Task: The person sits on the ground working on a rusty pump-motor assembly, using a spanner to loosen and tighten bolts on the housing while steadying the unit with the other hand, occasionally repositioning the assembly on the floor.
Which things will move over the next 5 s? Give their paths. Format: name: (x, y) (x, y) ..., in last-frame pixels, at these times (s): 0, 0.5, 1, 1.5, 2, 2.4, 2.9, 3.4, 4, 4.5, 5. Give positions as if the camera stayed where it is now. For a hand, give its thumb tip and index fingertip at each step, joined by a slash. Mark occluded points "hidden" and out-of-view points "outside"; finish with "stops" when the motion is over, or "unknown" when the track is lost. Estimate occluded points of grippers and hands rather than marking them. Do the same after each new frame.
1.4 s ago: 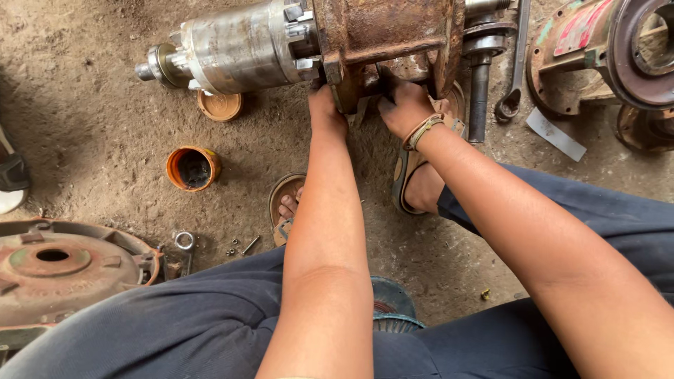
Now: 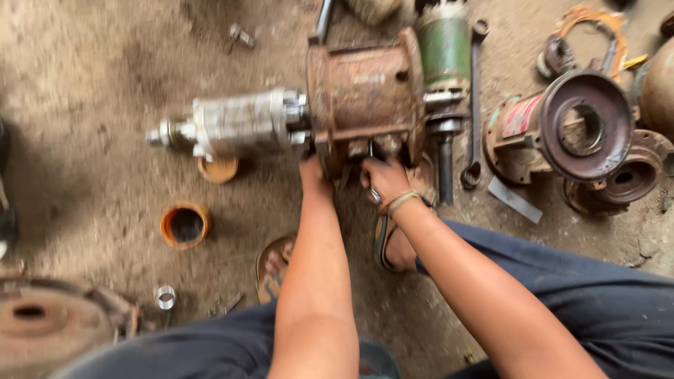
slim steel spanner: (373, 168) (368, 160) (361, 158) (369, 155) (371, 167) (374, 157) (406, 143) (414, 167) (385, 153) (379, 153) (380, 155)
left hand: (325, 139)/(322, 132) (322, 148)/(322, 135) (323, 140)/(323, 131) (318, 141)/(318, 135) (323, 144)/(323, 135) (323, 141)/(324, 132) (341, 137)/(345, 141) (353, 133)/(350, 135) (332, 136)/(330, 119) (330, 137)/(329, 124) (334, 133)/(331, 125)
right hand: (364, 157)/(361, 164) (362, 172)/(364, 145) (357, 164)/(357, 151) (365, 167)/(364, 152) (364, 146)/(363, 149) (374, 165)/(370, 146) (389, 130)/(388, 137) (404, 151)/(403, 157) (373, 141)/(373, 145) (375, 161)/(369, 137) (377, 167)/(369, 149)

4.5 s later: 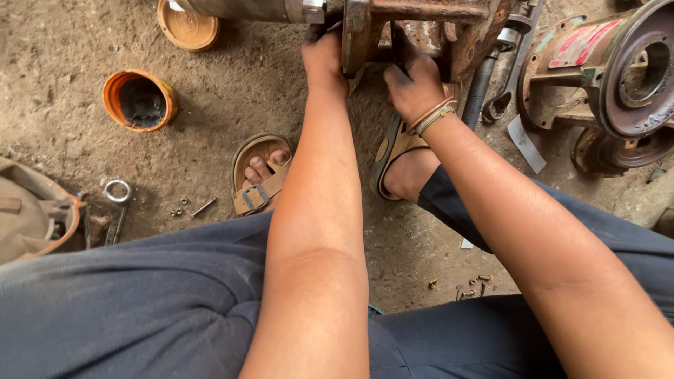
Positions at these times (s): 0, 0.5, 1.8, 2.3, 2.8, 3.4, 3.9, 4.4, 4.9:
slim steel spanner: (398, 58) (400, 61) (396, 74) (404, 67) (392, 59) (383, 58) (391, 67) (380, 64) (377, 69)
left hand: (340, 23)/(340, 4) (345, 19)/(342, 6) (335, 12)/(335, 10) (341, 22)/(340, 10) (334, 18)/(331, 3) (334, 20)/(330, 4) (330, 22)/(332, 19) (326, 24)/(324, 16) (325, 26)/(323, 18)
right hand: (391, 68)/(391, 34) (393, 76)/(387, 50) (391, 73)/(388, 53) (392, 45)/(399, 52) (386, 73)/(394, 51) (378, 80)/(371, 68) (389, 56)/(392, 61) (377, 82)/(379, 64) (373, 91)/(378, 71)

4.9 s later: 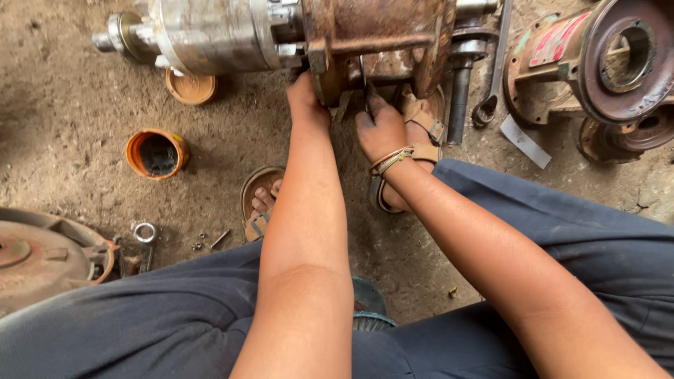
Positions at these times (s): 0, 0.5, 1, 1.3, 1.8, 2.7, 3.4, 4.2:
slim steel spanner: (365, 93) (366, 88) (370, 88) (368, 91) (385, 76) (370, 92) (378, 89) (364, 83)
right hand: (364, 113)/(368, 94) (363, 109)/(368, 94) (368, 110)/(368, 96) (371, 122)/(372, 101) (380, 106)/(377, 91) (371, 110)/(390, 76) (373, 100)/(391, 82) (361, 98)/(366, 94)

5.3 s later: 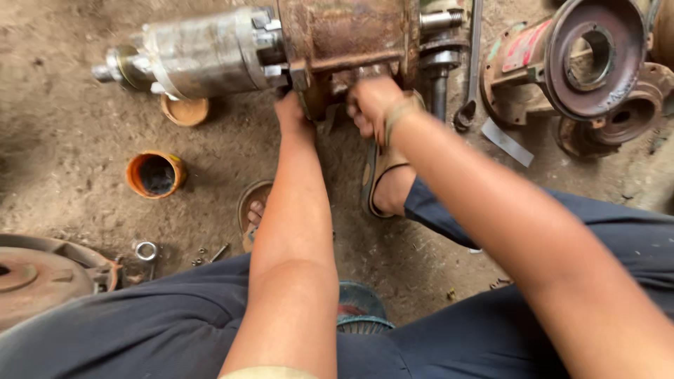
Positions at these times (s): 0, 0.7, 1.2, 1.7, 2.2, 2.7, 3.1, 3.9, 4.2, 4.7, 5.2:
slim steel spanner: (356, 97) (343, 98) (341, 99) (349, 104) (348, 99) (345, 98) (347, 98) (351, 99) (369, 93) (357, 97) (355, 100)
right hand: (348, 98)/(347, 108) (332, 123)/(339, 120) (338, 106)/(340, 114) (347, 115)/(346, 108) (344, 116)/(351, 109) (348, 115)/(346, 124) (346, 112)/(349, 109) (347, 107)/(354, 107) (362, 101)/(363, 113) (358, 116)/(360, 108) (357, 119)/(358, 114)

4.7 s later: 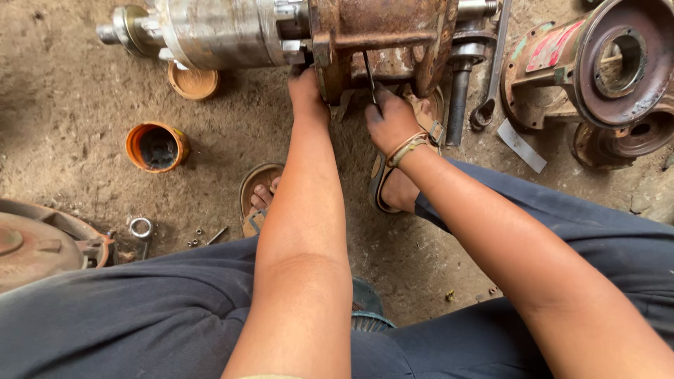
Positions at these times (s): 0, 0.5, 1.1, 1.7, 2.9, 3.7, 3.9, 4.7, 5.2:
right hand: (371, 106)/(374, 98) (370, 109)/(371, 105) (371, 81)/(378, 89) (370, 112)/(369, 101) (359, 95)/(360, 94) (380, 119)/(379, 112) (375, 115)/(376, 109) (364, 105)/(367, 111) (360, 112)/(352, 101)

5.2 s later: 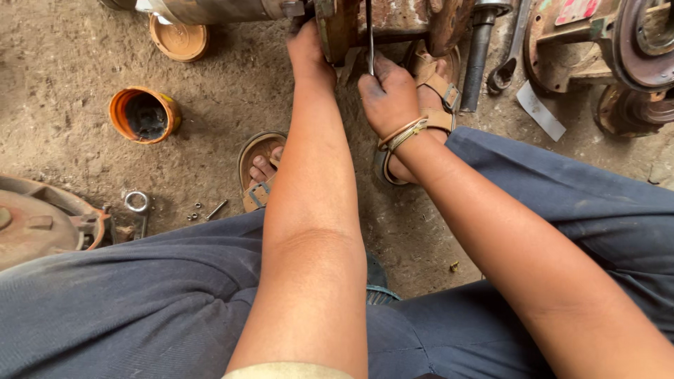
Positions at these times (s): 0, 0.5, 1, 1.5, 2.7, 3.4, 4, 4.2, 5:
slim steel spanner: (371, 51) (376, 50) (383, 59) (382, 58) (383, 50) (410, 19) (399, 26) (382, 36) (373, 36)
left hand: (319, 9)/outside (326, 7)/outside (327, 4)/outside (329, 6)/outside (332, 4)/outside (339, 3)/outside (328, 5)/outside (324, 9)/outside (321, 11)/outside
right hand: (366, 75)/(358, 62) (375, 77)/(374, 74) (377, 79)/(376, 70) (374, 80)/(374, 72) (380, 81)/(383, 75) (399, 10)/(398, 18) (391, 51)/(389, 60) (383, 59)/(383, 60) (367, 55)/(362, 53)

